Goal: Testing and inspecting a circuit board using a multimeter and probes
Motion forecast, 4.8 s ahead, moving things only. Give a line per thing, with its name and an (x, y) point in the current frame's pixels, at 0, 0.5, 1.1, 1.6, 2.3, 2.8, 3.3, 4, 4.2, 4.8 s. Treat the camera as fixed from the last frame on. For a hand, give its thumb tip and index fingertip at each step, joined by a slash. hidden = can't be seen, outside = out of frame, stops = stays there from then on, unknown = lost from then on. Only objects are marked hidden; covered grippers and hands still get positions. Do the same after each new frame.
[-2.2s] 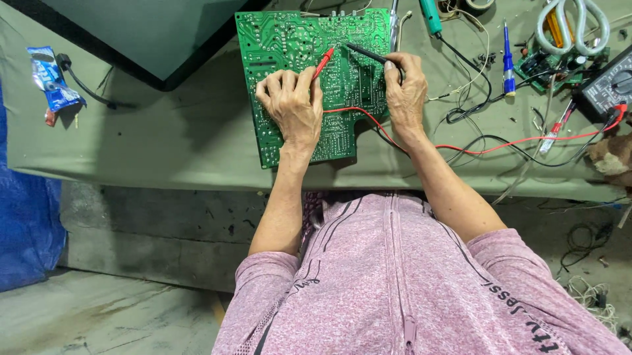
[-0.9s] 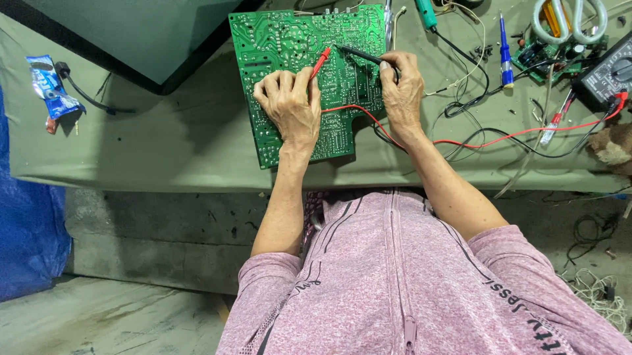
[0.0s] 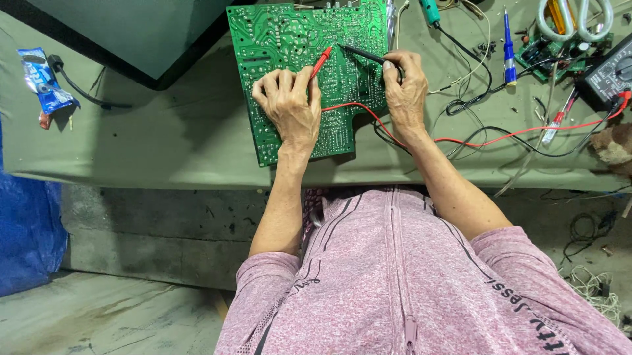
red multimeter probe: (319, 65) (307, 71) (312, 77) (312, 78) (309, 80) (305, 84) (308, 86) (308, 97) (308, 98) (306, 105)
black multimeter probe: (371, 56) (376, 59) (365, 64) (362, 65) (359, 67) (361, 70) (359, 72) (360, 83) stops
left hand: (313, 77)/(309, 69) (303, 84)/(299, 78) (305, 89)/(303, 82) (306, 90)/(304, 83) (303, 93)/(300, 86) (300, 97)/(296, 91) (300, 99)/(298, 93) (302, 107)/(300, 103) (301, 109)/(299, 105) (298, 114)/(297, 112)
right hand: (389, 66)/(384, 61) (396, 69)/(392, 63) (382, 72)/(379, 66) (382, 73)/(377, 68) (379, 75)/(373, 71) (380, 79)/(374, 74) (378, 79)/(373, 74) (378, 91)/(371, 87) stops

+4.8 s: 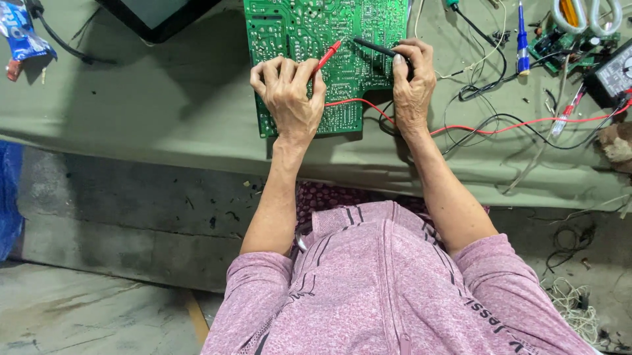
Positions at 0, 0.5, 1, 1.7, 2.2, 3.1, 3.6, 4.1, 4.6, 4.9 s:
red multimeter probe: (325, 59) (326, 59) (326, 58) (329, 57) (319, 51) (294, 32) (296, 35) (292, 33) (275, 51) (279, 51)
black multimeter probe: (380, 49) (382, 50) (379, 49) (381, 49) (388, 45) (346, 13) (345, 17) (351, 11) (329, 25) (326, 27)
left hand: (314, 70)/(314, 66) (316, 70)/(316, 68) (316, 69)/(316, 67) (319, 68)/(319, 66) (310, 66)/(310, 61) (290, 49)/(287, 41) (292, 51)/(289, 45) (290, 49)/(288, 43) (276, 66)/(271, 56) (279, 66)/(275, 57)
right hand: (400, 58)/(392, 54) (402, 59)/(394, 56) (401, 58)/(394, 54) (402, 59)/(395, 56) (406, 56)/(399, 54) (368, 20)/(361, 15) (365, 23)/(360, 19) (374, 21)/(367, 16) (350, 30)/(343, 27) (347, 32)/(340, 30)

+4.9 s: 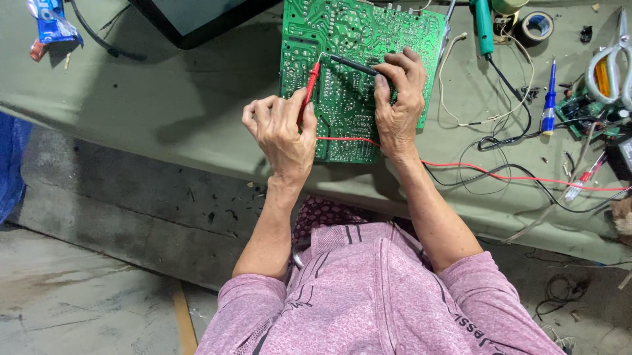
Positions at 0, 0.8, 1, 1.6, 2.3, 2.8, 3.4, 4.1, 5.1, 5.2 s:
red multimeter probe: (310, 87) (314, 86) (314, 86) (317, 89) (320, 90) (320, 92) (300, 97) (294, 88) (288, 88) (288, 88)
black multimeter probe: (360, 67) (363, 68) (362, 69) (373, 72) (374, 74) (371, 76) (368, 76) (343, 68) (334, 64) (334, 64)
left hand: (308, 100)/(305, 92) (310, 99)/(309, 91) (310, 98)/(309, 90) (312, 103)/(311, 95) (315, 103)/(314, 95) (314, 103)/(315, 96) (298, 110)/(297, 103) (292, 101)/(291, 93) stops
right hand: (381, 76)/(374, 72) (385, 77)/(377, 74) (384, 77)/(377, 73) (395, 81)/(388, 76) (396, 83)/(387, 79) (393, 85)/(387, 81) (389, 85)/(381, 81) (363, 74)/(358, 71) (355, 71)/(350, 67) (355, 72)/(350, 68)

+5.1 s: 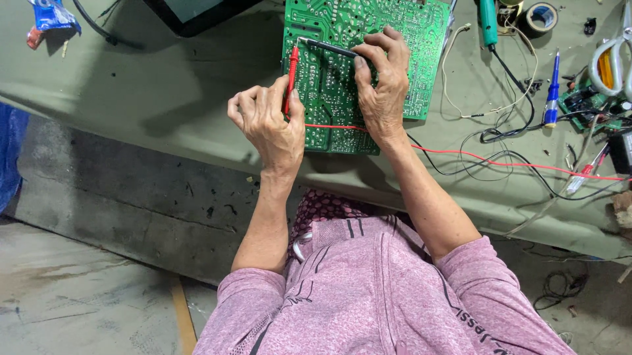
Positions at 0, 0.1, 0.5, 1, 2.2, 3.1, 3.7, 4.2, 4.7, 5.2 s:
red multimeter probe: (291, 74) (292, 74) (292, 74) (290, 86) (285, 92) (288, 93) (291, 95) (292, 94) (294, 96) (289, 97)
black multimeter probe: (338, 50) (338, 51) (340, 51) (339, 61) (333, 67) (336, 66) (339, 69) stops
left hand: (290, 90)/(289, 81) (291, 90)/(290, 81) (292, 91)/(290, 82) (289, 101)/(288, 91) (284, 107)/(283, 100) (286, 108)/(284, 103) (291, 109)/(289, 103) (291, 110)/(290, 103) (293, 112)/(290, 104) (287, 114)/(287, 105)
right hand: (359, 58)/(354, 53) (359, 59)/(354, 54) (361, 58)/(356, 56) (362, 68)/(355, 64) (356, 72)/(350, 67) (358, 72)/(351, 69) (362, 76)/(357, 72) stops

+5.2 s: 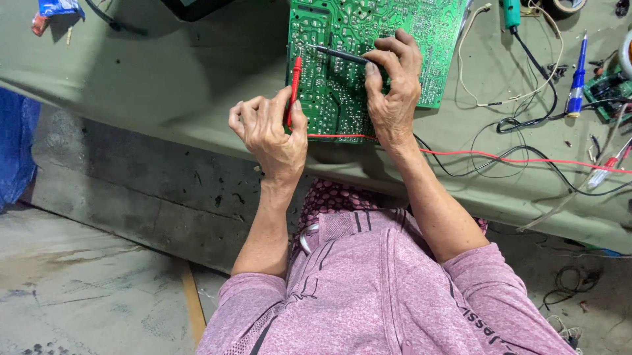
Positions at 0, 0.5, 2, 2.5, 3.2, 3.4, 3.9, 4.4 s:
red multimeter probe: (294, 85) (293, 86) (293, 88) (294, 90) (305, 93) stops
black multimeter probe: (348, 56) (342, 58) (343, 62) (341, 63) (362, 70) (360, 70) (360, 72) (358, 75)
left hand: (292, 103)/(292, 93) (293, 103)/(291, 93) (293, 106)/(291, 97) (294, 107)/(291, 99) (302, 106)/(301, 99) stops
right hand: (373, 63)/(366, 58) (366, 65)/(361, 60) (369, 67)/(361, 64) (366, 69)/(359, 64) (385, 78)/(380, 73) (383, 78)/(378, 74) stops

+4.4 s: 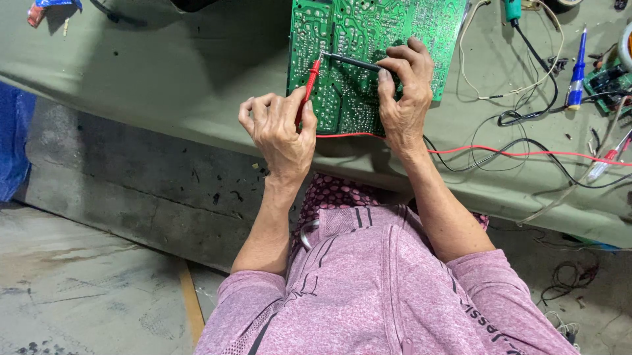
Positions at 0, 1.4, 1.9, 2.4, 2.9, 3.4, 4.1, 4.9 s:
red multimeter probe: (310, 85) (340, 21) (353, 3) (355, 2) outside outside (366, 5) outside
black multimeter probe: (361, 64) (423, 14) (414, 2) (415, 1) outside (432, 1) (431, 6) (427, 1)
left hand: (306, 98)/(305, 91) (331, 38)/(333, 28) (345, 20)/(345, 8) (346, 17)/(348, 9) (361, 10)/outside (358, 15)/outside (357, 25)/(359, 13) (359, 21)/(361, 9)
right hand: (385, 71)/(380, 67) (442, 29)/(433, 24) (434, 15)/(430, 11) (436, 16)/(432, 12) (459, 12)/(451, 7) (450, 15)/(446, 10) (451, 21)/(446, 14) (445, 16)/(442, 9)

